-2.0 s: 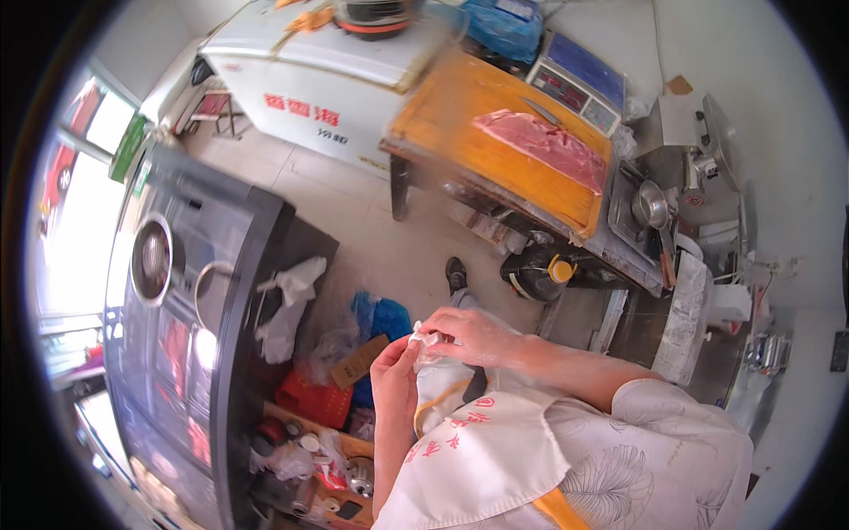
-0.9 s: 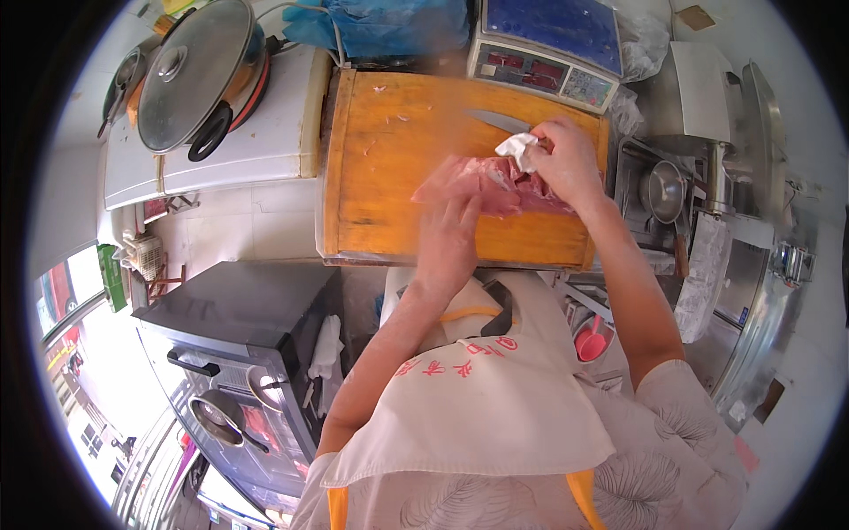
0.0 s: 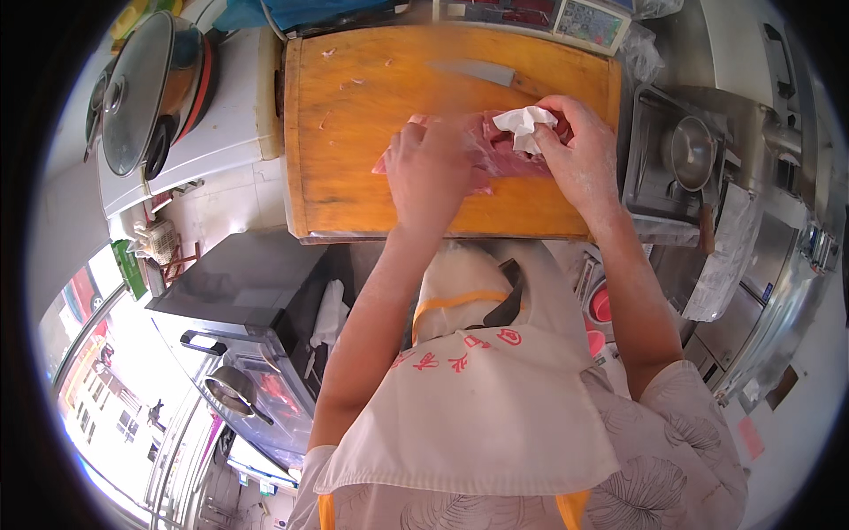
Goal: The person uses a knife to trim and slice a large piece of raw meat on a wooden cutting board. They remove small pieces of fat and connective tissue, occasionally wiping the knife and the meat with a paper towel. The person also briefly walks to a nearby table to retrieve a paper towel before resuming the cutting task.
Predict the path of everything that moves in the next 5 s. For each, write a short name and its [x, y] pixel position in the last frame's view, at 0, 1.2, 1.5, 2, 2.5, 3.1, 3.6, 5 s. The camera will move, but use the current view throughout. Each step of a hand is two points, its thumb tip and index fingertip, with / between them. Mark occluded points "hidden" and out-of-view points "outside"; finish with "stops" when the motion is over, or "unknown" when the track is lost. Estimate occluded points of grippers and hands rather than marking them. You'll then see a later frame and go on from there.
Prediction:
crumpled white paper towel: [524, 126] [557, 76] [561, 65] stops
knife with wooden handle: [501, 76] [501, 76] [501, 76] [505, 72] [527, 185] [490, 198] [483, 201] [476, 199]
large piece of raw meat: [494, 148] [510, 149] [511, 149] [513, 150] [521, 143] stops
left hand: [454, 150]/[448, 134] [436, 128]/[431, 120] [432, 137]/[427, 124] [465, 145]/[465, 139] [458, 146]/[456, 141] [451, 148]/[445, 142] [447, 148]/[440, 144] [451, 132]/[440, 125]
right hand: [541, 125]/[545, 106] [579, 73]/[568, 58] [571, 67]/[565, 52] [539, 84]/[535, 66] [557, 220]/[541, 211] [514, 228]/[502, 226] [506, 230]/[495, 230] [503, 228]/[487, 228]

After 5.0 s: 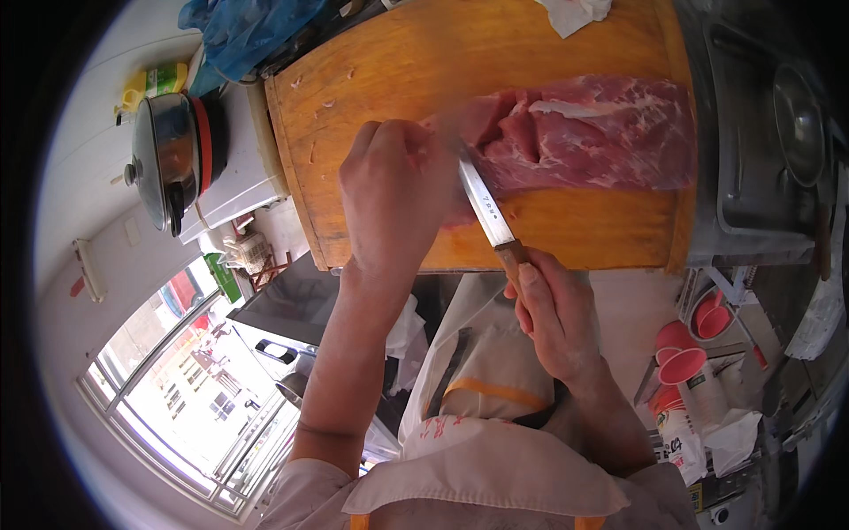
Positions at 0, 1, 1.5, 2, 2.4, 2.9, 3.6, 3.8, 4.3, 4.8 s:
knife with wooden handle: [495, 225] [473, 212] [450, 212] [499, 232] [518, 228] [539, 229] [543, 230] [551, 237] [550, 242] [568, 246]
large piece of raw meat: [554, 136] [547, 146] [545, 148] [530, 150] stops
left hand: [433, 143]/[418, 136] [406, 162]/[397, 163] [383, 164]/[383, 167] [380, 171]/[382, 168] [357, 123]/[355, 130] [345, 143]/[336, 146] [345, 205]/[345, 166] [348, 215]/[340, 181] [433, 192]/[422, 172] [466, 150]/[459, 138]
right hand: [525, 268]/[509, 266] [510, 250]/[497, 268] [490, 256]/[478, 275] [542, 279]/[512, 272] [564, 284]/[533, 280] [580, 284]/[548, 274] [586, 281]/[583, 274] [593, 297]/[592, 286] [592, 298]/[589, 288] [610, 305]/[608, 283]

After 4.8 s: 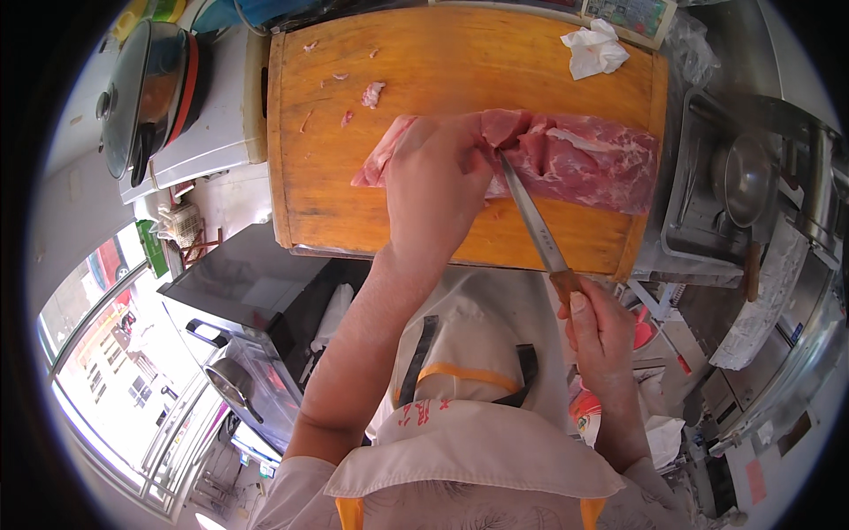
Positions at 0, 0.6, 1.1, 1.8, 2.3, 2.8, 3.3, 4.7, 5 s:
knife with wooden handle: [545, 246] [538, 235] [528, 232] [516, 217] [511, 214] [510, 232] [524, 238] [518, 231] [556, 235]
left hand: [477, 151]/[473, 139] [468, 163]/[462, 156] [468, 163]/[458, 157] [462, 157]/[452, 151] [457, 154]/[447, 149] [440, 155]/[432, 150] [397, 136]/[392, 133] [440, 161]/[436, 145] [356, 121]/[346, 108]
right hand: [574, 299]/[570, 282] [571, 287]/[563, 274] [562, 280]/[553, 270] [546, 264]/[538, 263] [539, 258]/[529, 267] [544, 271]/[523, 292] [565, 283]/[534, 286] [550, 275]/[524, 275] [586, 284]/[562, 272]

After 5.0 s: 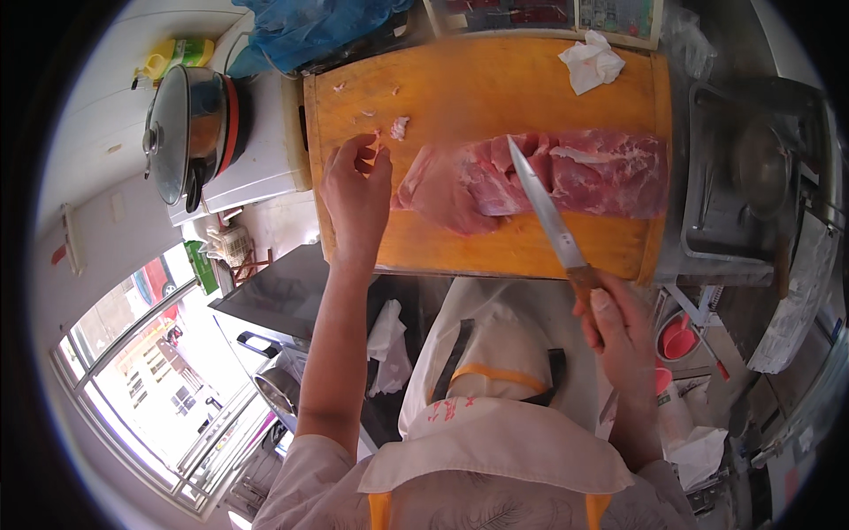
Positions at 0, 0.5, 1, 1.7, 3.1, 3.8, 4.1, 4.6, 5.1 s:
crumpled white paper towel: [592, 62] [592, 62] [592, 62] [478, 137] [532, 159] [483, 181] [465, 189] [467, 178] [585, 193]
knife with wooden handle: [564, 244] [663, 108] [666, 119] stops
left hand: [387, 153]/[377, 141] [438, 174]/[439, 157] [535, 257]/[552, 219] [455, 286]/[460, 269] [437, 214]/[439, 203] [391, 163]/[403, 154] [387, 162]/[400, 150] [384, 168]/[396, 157] [485, 218]/[490, 195]
right hand: [600, 289]/[579, 279] [679, 149]/[690, 132] [634, 83]/[623, 48] [495, 138]/[490, 126] [531, 160]/[540, 139] [462, 213]/[460, 202] [486, 201]/[485, 186] [480, 184]/[475, 158] [603, 205]/[602, 197]

